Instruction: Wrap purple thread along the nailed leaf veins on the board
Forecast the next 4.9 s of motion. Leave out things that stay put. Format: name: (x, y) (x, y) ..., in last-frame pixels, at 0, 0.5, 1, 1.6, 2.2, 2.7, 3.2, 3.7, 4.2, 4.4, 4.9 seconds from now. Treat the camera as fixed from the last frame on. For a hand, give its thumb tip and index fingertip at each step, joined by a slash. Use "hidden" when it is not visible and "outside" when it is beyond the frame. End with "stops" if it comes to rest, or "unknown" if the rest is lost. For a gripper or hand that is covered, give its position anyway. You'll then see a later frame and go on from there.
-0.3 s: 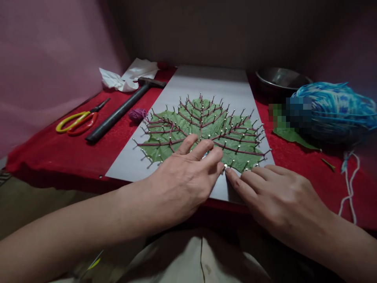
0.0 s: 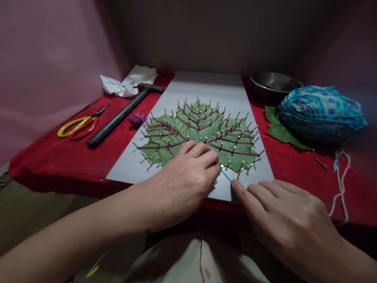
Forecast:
light blue and white yarn strand: (227, 176) (237, 185) (298, 175) (239, 176) (250, 173) (246, 167) (237, 153) (231, 173) (237, 172) (239, 174) (246, 176)
left hand: (218, 178)/(219, 173) (218, 165)/(214, 172) (226, 163)/(219, 172) (224, 163)/(221, 172) (221, 164)/(220, 173) (218, 163)/(220, 171) (222, 163)/(222, 171) (220, 166)/(221, 172) (230, 170)/(231, 170) (229, 175)/(233, 173) (228, 177)/(233, 171)
right hand: (247, 199)/(234, 184) (271, 208)/(251, 198) (355, 189)/(340, 176) (256, 179)/(251, 181) (263, 174)/(256, 173) (256, 162)/(253, 167) (243, 151)/(240, 155) (248, 180)/(240, 187) (257, 187)/(238, 179) (258, 188)/(240, 179) (263, 182)/(250, 182)

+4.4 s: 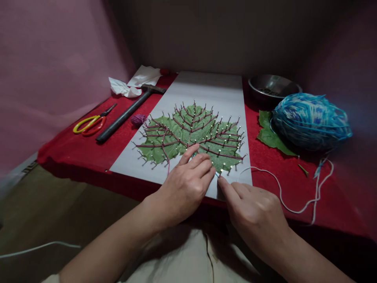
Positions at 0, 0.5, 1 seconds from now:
left hand: (208, 176)/(215, 174) (207, 177)/(215, 173) (207, 186)/(216, 170)
right hand: (231, 189)/(220, 180) (237, 184)/(229, 183) (227, 167)/(225, 171)

